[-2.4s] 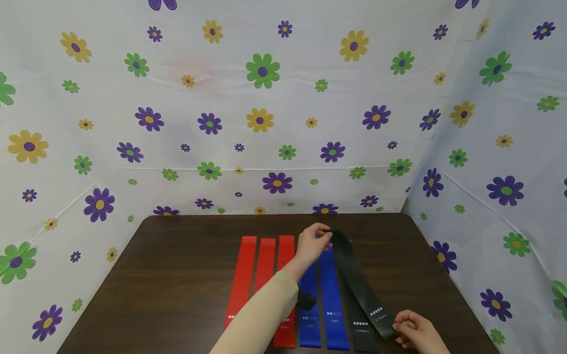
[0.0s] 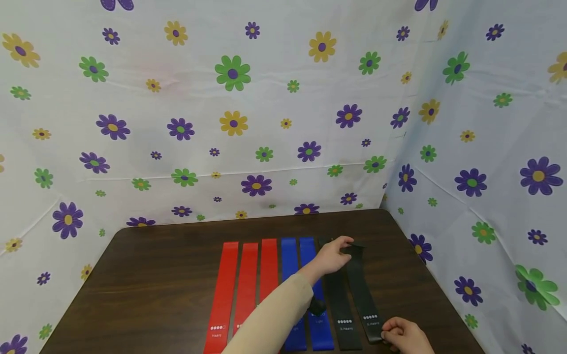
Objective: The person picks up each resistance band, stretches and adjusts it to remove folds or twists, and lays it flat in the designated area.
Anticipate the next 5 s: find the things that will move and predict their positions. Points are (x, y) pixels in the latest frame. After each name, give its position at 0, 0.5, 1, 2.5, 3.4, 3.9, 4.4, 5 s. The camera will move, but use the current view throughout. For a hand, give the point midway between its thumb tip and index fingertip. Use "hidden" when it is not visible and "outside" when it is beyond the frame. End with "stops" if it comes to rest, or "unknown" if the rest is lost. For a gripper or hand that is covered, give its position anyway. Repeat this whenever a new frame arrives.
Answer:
left hand: (354, 251) (354, 255) (353, 251) (355, 257) (353, 262) (344, 264) (326, 259) (282, 257)
right hand: (384, 337) (383, 340) (385, 343) (378, 344) (377, 341) (376, 340) (376, 330) (369, 310)

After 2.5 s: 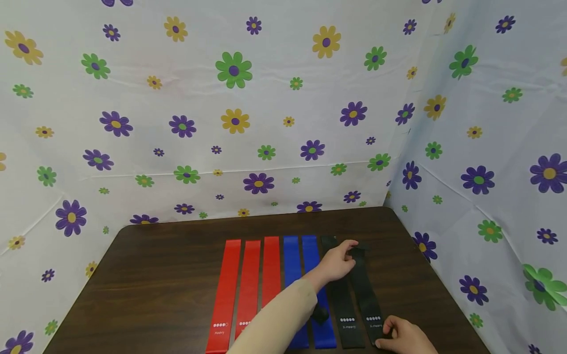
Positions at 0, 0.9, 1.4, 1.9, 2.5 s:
left hand: (358, 255) (356, 260) (347, 262) (329, 257) (284, 255)
right hand: (381, 344) (380, 340) (379, 339) (379, 329) (372, 309)

